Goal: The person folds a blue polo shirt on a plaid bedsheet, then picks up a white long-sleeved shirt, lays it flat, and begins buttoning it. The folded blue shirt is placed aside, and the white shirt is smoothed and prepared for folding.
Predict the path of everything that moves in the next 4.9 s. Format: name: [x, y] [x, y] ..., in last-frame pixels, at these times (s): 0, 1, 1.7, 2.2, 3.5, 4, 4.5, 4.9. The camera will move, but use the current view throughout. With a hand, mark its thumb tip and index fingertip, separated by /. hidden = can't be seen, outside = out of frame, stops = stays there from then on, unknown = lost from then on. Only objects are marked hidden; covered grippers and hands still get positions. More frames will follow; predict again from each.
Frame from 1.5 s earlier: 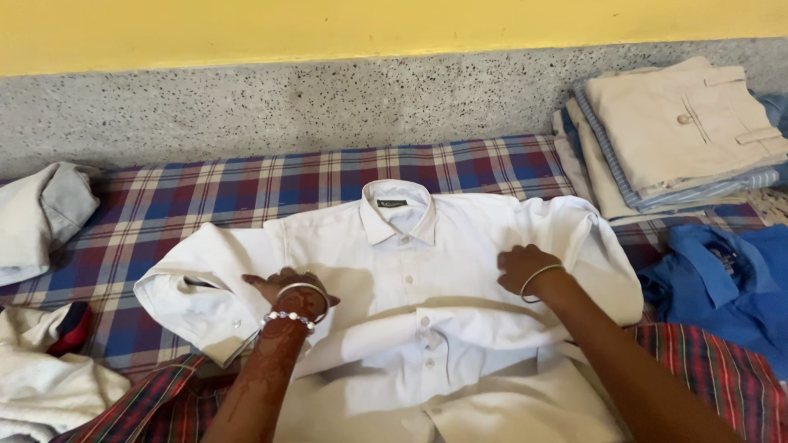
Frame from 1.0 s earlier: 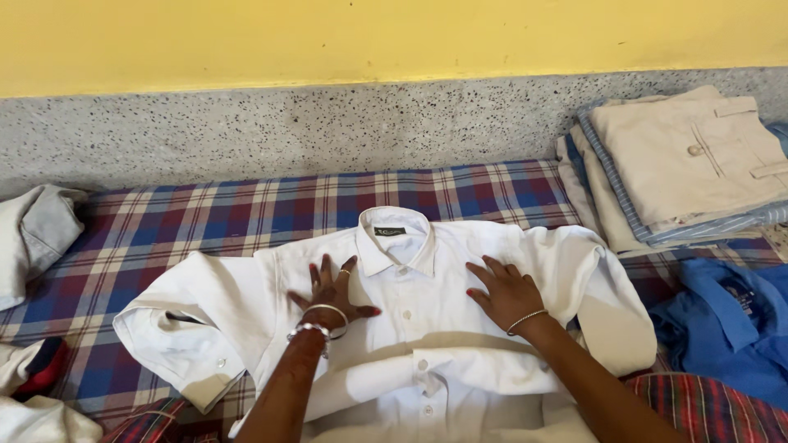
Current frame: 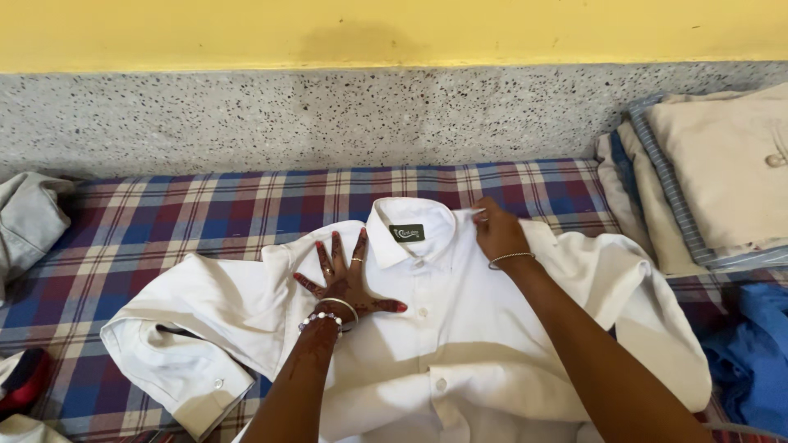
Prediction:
left hand: [407, 311]/[361, 231] [403, 307]/[358, 229] [404, 306]/[359, 230] [407, 308]/[362, 230] [387, 275]/[357, 233] [353, 261]/[336, 233] [414, 264]/[407, 257] [417, 263]/[407, 249]
right hand: [481, 219]/[475, 205] [561, 237]/[567, 233] [522, 250]/[529, 221] [491, 270]/[499, 232] [409, 284]/[425, 248] [413, 285]/[426, 256] [428, 275]/[427, 250] [428, 277]/[424, 250]

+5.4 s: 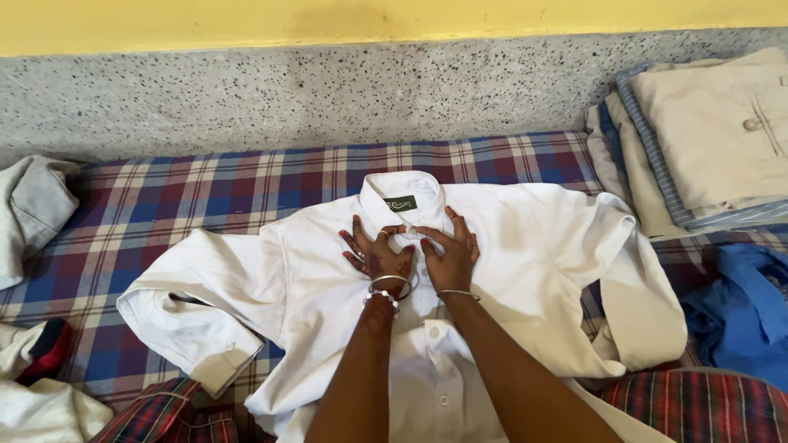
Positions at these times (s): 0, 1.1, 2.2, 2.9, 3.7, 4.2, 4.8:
white long-sleeved shirt: [424, 322] [428, 321] [427, 317] [427, 315] [425, 324] [411, 264] [410, 271]
left hand: [415, 246]/[404, 233] [415, 242]/[405, 236] [418, 244]/[408, 238] [417, 243]/[406, 239] [319, 219]/[313, 215] [332, 174]/[314, 151] [372, 258]/[348, 221]
right hand: [422, 245]/[419, 230] [417, 243]/[424, 237] [419, 244]/[425, 240] [429, 254]/[424, 233] [486, 208]/[490, 188] [495, 169]/[504, 135] [477, 231]/[492, 194]

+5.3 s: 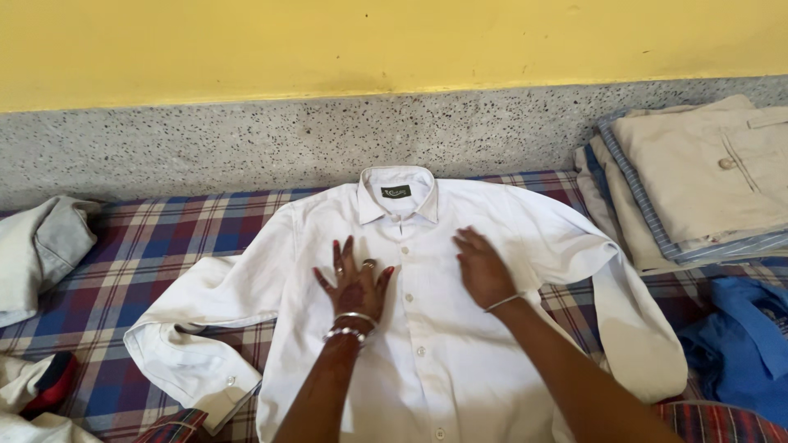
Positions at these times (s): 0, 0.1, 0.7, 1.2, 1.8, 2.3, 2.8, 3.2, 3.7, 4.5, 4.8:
left hand: [391, 272]/[374, 269] [398, 274]/[390, 269] [408, 259]/[400, 254] [405, 256]/[403, 255] [402, 259]/[401, 256] [405, 259]/[403, 257] [402, 278]/[403, 256] [396, 296]/[385, 287] [411, 312]/[399, 298] [410, 304]/[404, 300] [412, 302]/[405, 301]
right hand: [461, 256]/[455, 236] [442, 262]/[429, 244] [422, 267]/[408, 251] [416, 261]/[413, 255] [412, 259]/[414, 257] [418, 264]/[411, 254] [425, 267]/[410, 249] [429, 282]/[411, 263] [426, 311]/[413, 291] [412, 301]/[420, 296] [415, 303]/[421, 300]

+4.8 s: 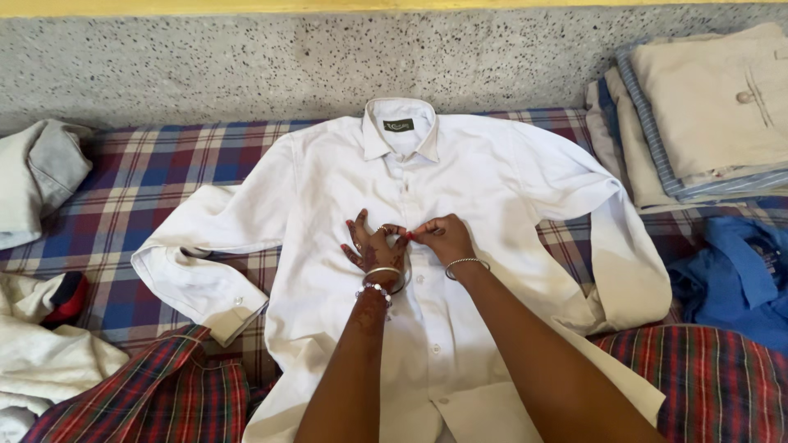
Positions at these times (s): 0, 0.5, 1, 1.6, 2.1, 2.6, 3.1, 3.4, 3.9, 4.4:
left hand: [410, 236]/[404, 236] [412, 236]/[404, 234] [412, 239]/[405, 236] [409, 245]/[406, 237] [366, 235]/[365, 224] [286, 233]/[281, 212] [262, 233]/[247, 217] [295, 228]/[275, 210] [294, 231]/[274, 199] [297, 224]/[302, 208]
right hand: [413, 238]/[419, 235] [417, 236]/[419, 236] [417, 239]/[420, 237] [418, 245]/[418, 236] [440, 233]/[429, 225] [441, 248]/[436, 214] [446, 250]/[439, 218] [446, 250]/[439, 219] [512, 212]/[512, 194] [503, 199]/[513, 194]

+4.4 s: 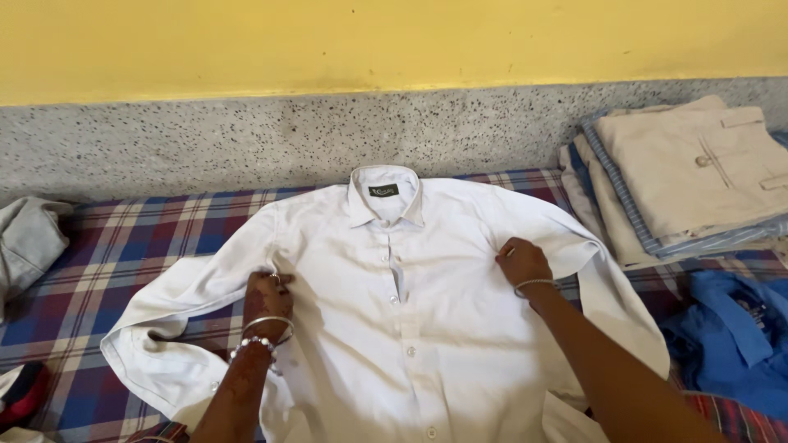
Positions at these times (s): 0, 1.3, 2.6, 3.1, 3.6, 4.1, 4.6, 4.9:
white long-sleeved shirt: [400, 308] [412, 315] [413, 323] [415, 320] [408, 322] [401, 311] stops
left hand: [286, 296]/[291, 279] [388, 354]/[366, 311] [395, 396]/[377, 361] [356, 374]/[322, 334] [353, 395]/[296, 360] [375, 383]/[338, 328] [400, 328]/[384, 309] [393, 307]/[380, 297]
right hand: [495, 259]/[504, 253] [436, 355]/[423, 309] outside/[405, 424] [429, 420]/[426, 406] [413, 398]/[421, 411] [438, 347]/[435, 317] [417, 317]/[408, 296] [417, 320]/[411, 283]

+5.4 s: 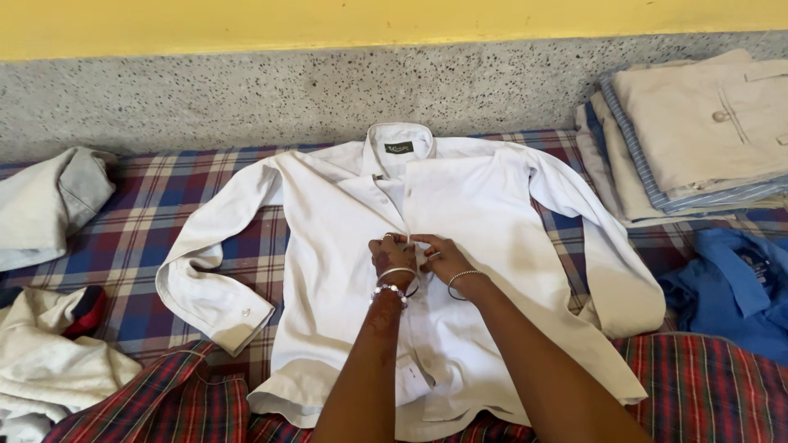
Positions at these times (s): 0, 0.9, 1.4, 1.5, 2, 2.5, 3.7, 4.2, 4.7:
left hand: [411, 247]/[402, 243] [416, 251]/[411, 255] [414, 257]/[412, 261] [413, 257]/[413, 259] [414, 257]/[411, 259] [415, 256]/[413, 257] [326, 280]/[320, 252] [336, 302]/[322, 260] [330, 303]/[286, 265]
right hand: [425, 266]/[413, 240] [425, 257]/[419, 250] [423, 257]/[422, 256] [423, 258]/[423, 256] [423, 257]/[421, 254] [434, 260]/[421, 251] [501, 258]/[491, 224] [483, 283]/[478, 252] [502, 260]/[517, 231]

